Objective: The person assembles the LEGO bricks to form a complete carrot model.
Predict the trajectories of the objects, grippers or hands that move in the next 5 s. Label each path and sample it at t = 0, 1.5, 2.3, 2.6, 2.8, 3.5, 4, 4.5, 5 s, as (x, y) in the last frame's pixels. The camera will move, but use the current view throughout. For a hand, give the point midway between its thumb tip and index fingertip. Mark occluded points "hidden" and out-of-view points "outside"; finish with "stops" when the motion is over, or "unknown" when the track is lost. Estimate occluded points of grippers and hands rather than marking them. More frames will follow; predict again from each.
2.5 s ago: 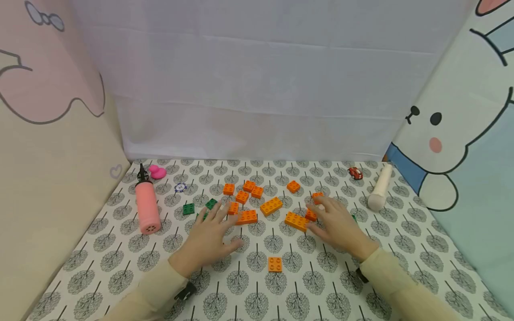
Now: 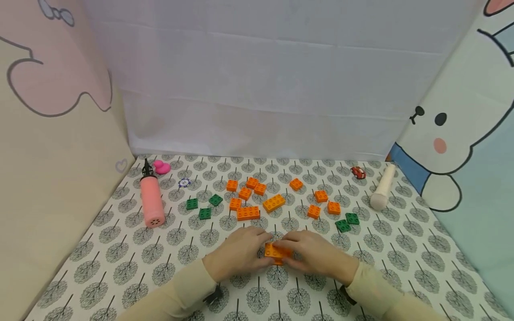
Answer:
left hand: (272, 250) (271, 258) (270, 261) (270, 262) (271, 263) (274, 264) (269, 262) (272, 259) (272, 260)
right hand: (276, 253) (276, 256) (279, 258) (281, 258) (281, 259) (280, 260) (278, 260) (279, 209) (273, 201)

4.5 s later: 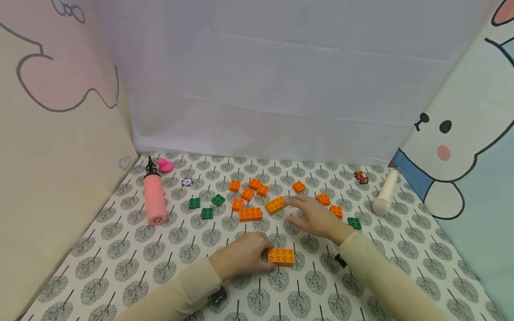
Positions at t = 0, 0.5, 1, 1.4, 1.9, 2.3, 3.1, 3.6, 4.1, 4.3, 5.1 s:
light orange long brick: (276, 205) (277, 205) (277, 206) (292, 218) (300, 243) (297, 252) stops
left hand: (273, 261) (273, 262) (275, 260) (276, 259) (275, 259) (275, 260) (275, 260) (275, 260) (274, 261) (272, 247) (250, 215)
right hand: (282, 211) (275, 202) (276, 206) (291, 219) (299, 245) (296, 253) stops

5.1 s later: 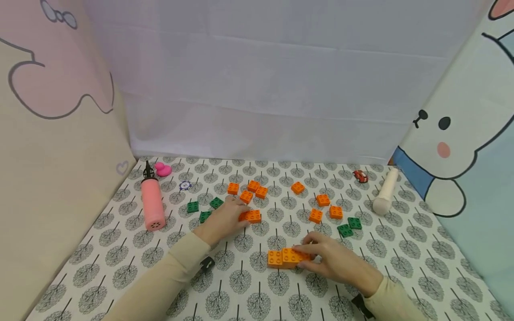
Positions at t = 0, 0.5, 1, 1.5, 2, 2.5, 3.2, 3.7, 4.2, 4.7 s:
dark orange long brick: (250, 217) (250, 218) (260, 235) (268, 254) stops
left hand: (249, 217) (250, 219) (260, 236) (267, 254) stops
right hand: (294, 258) (294, 258) (294, 257) (293, 257) (293, 256) (292, 256) (293, 256) (292, 257) (304, 228) (311, 213)

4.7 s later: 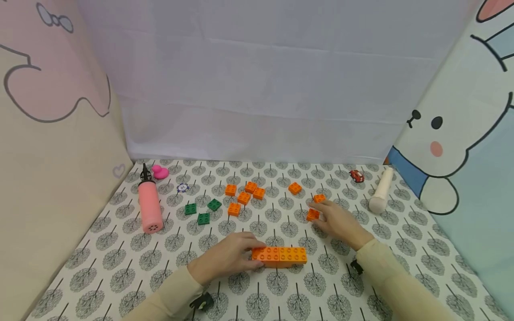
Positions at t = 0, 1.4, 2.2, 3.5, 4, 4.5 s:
orange square brick: (313, 215) (302, 250) stops
right hand: (309, 213) (300, 251) (299, 252) (300, 244) (325, 206) (329, 210)

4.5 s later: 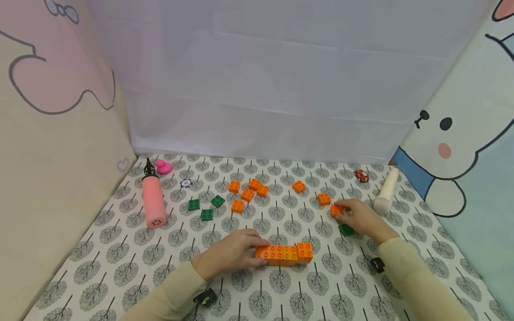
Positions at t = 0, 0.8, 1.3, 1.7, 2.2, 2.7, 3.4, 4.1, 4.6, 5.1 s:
orange square brick: (337, 210) (311, 226) (295, 245) (292, 249) stops
left hand: (268, 254) (268, 254) (268, 254) (268, 254) (268, 254) (268, 253) (268, 254) (267, 247) (240, 209) (238, 208)
right hand: (333, 210) (310, 227) (292, 247) (287, 252) (287, 251) (286, 253) (291, 251) (302, 252) stops

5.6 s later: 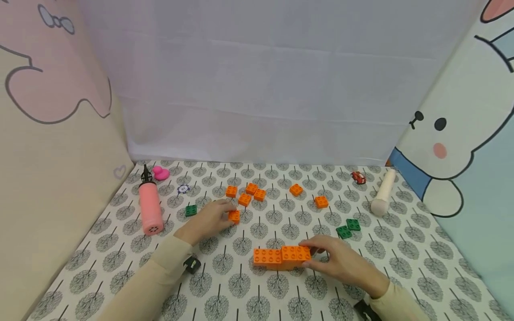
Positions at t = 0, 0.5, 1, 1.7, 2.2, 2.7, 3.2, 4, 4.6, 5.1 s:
orange square brick: (234, 217) (250, 238) (269, 253) (275, 253) stops
left hand: (234, 217) (251, 239) (269, 255) (276, 255) (277, 256) (277, 256) (277, 256) (250, 198) (249, 200) (254, 207)

